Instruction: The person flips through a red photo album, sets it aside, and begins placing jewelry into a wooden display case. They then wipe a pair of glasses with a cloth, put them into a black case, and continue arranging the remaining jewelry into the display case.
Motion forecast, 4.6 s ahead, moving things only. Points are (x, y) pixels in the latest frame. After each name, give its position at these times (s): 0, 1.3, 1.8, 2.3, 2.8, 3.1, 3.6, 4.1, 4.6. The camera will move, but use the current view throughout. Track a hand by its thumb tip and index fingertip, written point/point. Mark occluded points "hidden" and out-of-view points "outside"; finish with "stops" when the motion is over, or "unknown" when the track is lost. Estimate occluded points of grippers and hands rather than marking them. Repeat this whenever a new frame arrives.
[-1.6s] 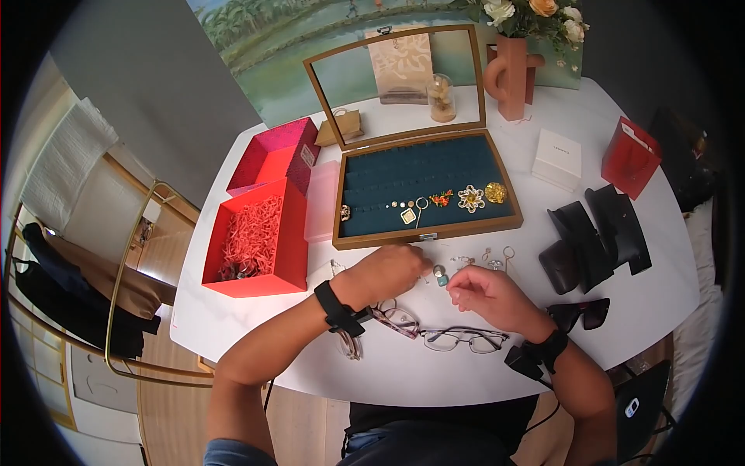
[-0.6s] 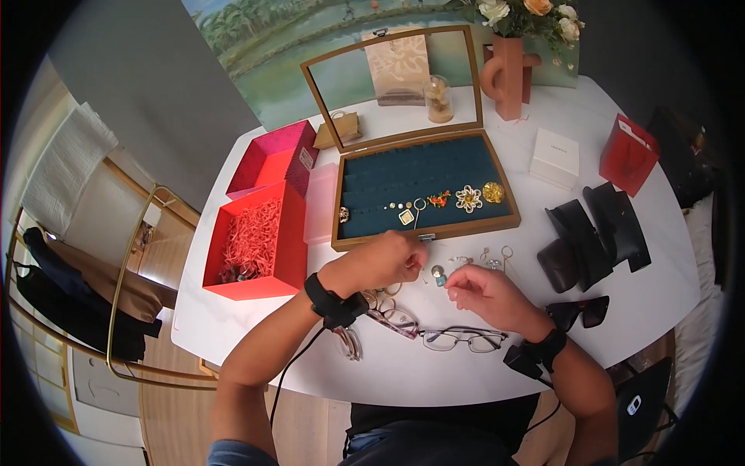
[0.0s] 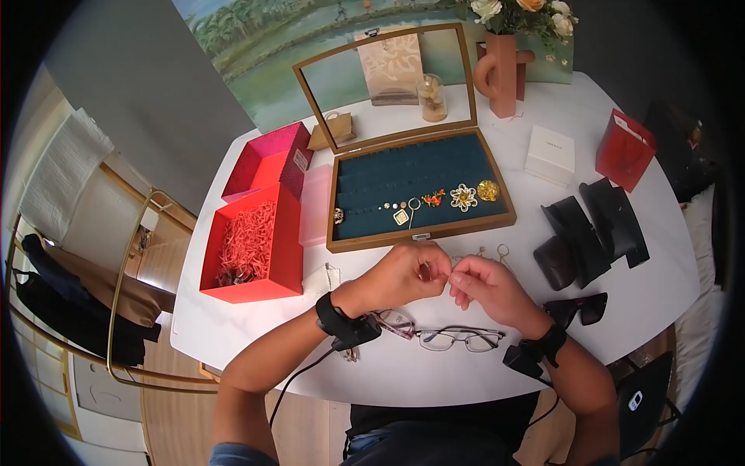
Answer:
tiny silver stud earring: (448, 276) (374, 205) stops
tiny stud earring: hidden hidden hidden (446, 279) (449, 276) (447, 275) (362, 210) stops
left hand: (441, 282)/(445, 279) (370, 208)/(370, 207) (361, 214)/(367, 207) (438, 291)/(443, 275) (444, 287)/(449, 276) (443, 283)/(445, 276) (357, 208)/(356, 209) (362, 209)/(360, 209) (360, 210)/(366, 201)

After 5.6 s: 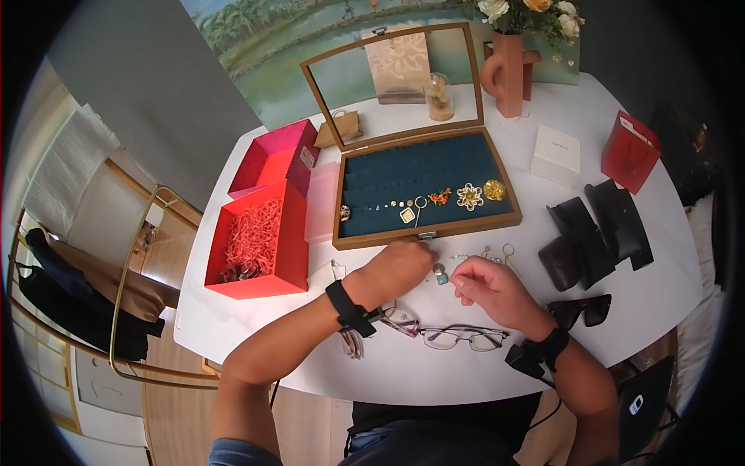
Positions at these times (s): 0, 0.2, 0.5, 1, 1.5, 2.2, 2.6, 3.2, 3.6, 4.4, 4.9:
tiny white stud earring: hidden hidden hidden (463, 267) (460, 266) (366, 205) hidden hidden hidden (362, 210) (362, 210)
left hand: (424, 268)/(423, 264) (422, 269)/(425, 265) (421, 268)/(424, 261) (459, 272)/(464, 269) (459, 275)/(466, 267) (361, 207)/(362, 206) (355, 208)/(357, 208) (354, 211)/(358, 207) (358, 207)/(364, 204) (422, 278)/(421, 273) (423, 282)/(421, 280)

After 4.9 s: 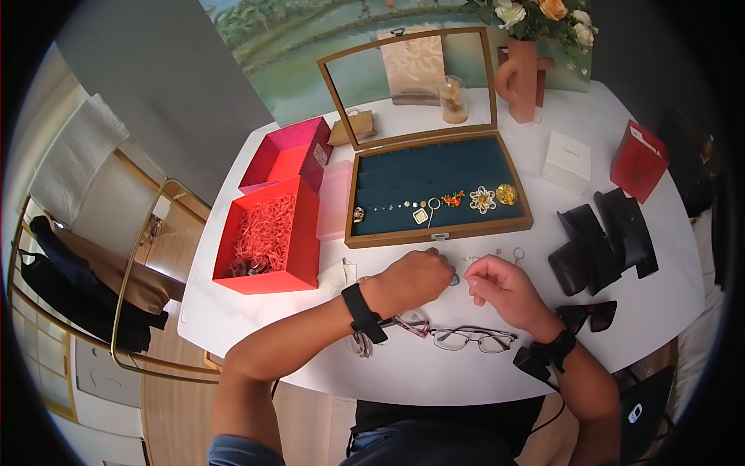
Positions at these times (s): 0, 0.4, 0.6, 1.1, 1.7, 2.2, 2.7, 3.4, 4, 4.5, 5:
tiny thin metal earring: hidden (463, 268) (471, 269) (477, 266) (387, 178) hidden hidden hidden (391, 186) stops
left hand: (434, 283)/(433, 280) (455, 271)/(456, 267) (461, 275)/(465, 271) (469, 278)/(471, 273) (384, 185)/(382, 182) (383, 188)/(384, 185) (386, 188)/(385, 186) (403, 242)/(403, 237) (404, 275)/(402, 272) (404, 270)/(406, 263) (405, 278)/(404, 277)

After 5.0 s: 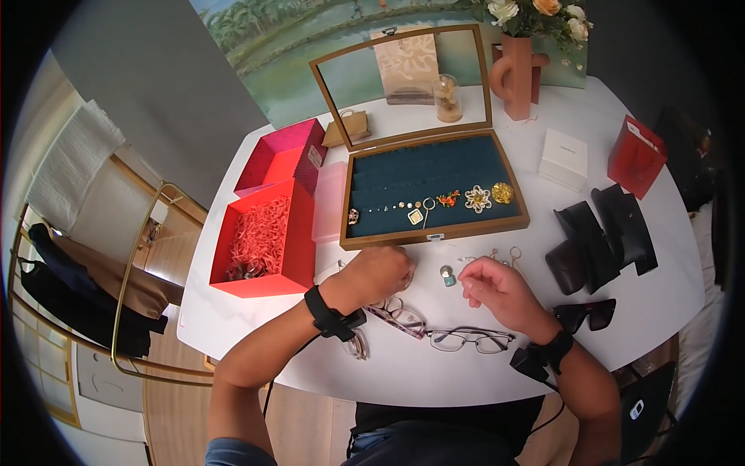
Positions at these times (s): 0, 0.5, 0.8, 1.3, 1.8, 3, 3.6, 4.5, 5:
small delicate earring: hidden hidden (423, 271) (461, 272) (470, 265) (450, 293) (399, 187) (380, 183) (390, 184)
left hand: (401, 280)/(399, 279) (400, 277)/(400, 275) (415, 280)/(416, 278) (458, 274)/(455, 280) (469, 270)/(471, 269) (366, 238)/(372, 236) (340, 249)/(346, 248) (337, 245)/(344, 244) (336, 243)/(342, 244)
right hand: (464, 281)/(461, 284) (465, 282)/(462, 285) (465, 284)/(458, 281) (466, 284)/(457, 278) (473, 274)/(461, 275) (459, 285)/(453, 279) (404, 185)/(401, 175) (389, 183)/(382, 177) (392, 181)/(385, 173)

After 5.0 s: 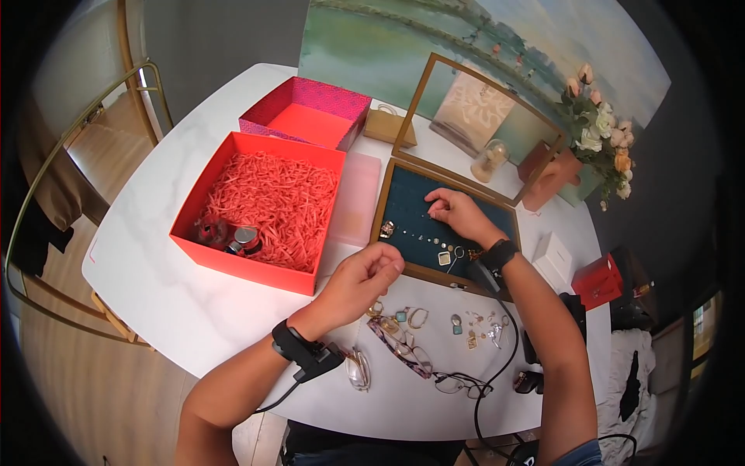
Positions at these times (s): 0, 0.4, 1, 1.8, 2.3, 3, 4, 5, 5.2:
turquoise square earring: (400, 316) (400, 316) (401, 315) (407, 307) (457, 215) (441, 220) stops
small pink stud earring: (407, 308) (407, 308) (407, 308) (407, 308) (407, 308) (407, 308) hidden (445, 246) (458, 225)
right hand: (433, 214)/(427, 201) (430, 217)/(426, 207) (411, 319)/(408, 313) (417, 303)/(412, 298) (464, 212)/(461, 204) (446, 215)/(442, 209) (411, 309)/(411, 302) (450, 250)/(451, 249) (462, 224)/(462, 224)

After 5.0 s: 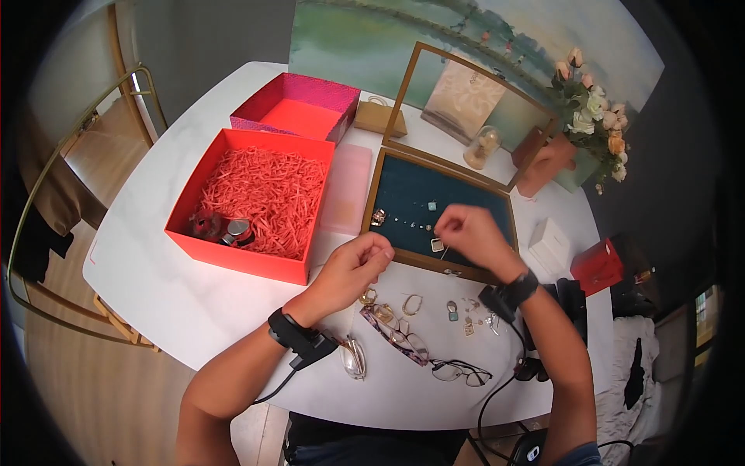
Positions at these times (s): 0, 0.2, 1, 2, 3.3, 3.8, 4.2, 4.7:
small pink stud earring: (436, 232) (451, 211) (445, 211) stops
small gold earring: hidden hidden hidden (388, 305) (463, 217) (460, 215) stops
right hand: (442, 235)/(442, 234) (454, 210)/(455, 210) (454, 214)/(453, 207) (398, 307)/(396, 301) (465, 216)/(469, 215) (464, 216)/(462, 212) (464, 216)/(461, 202) (465, 216)/(461, 204)

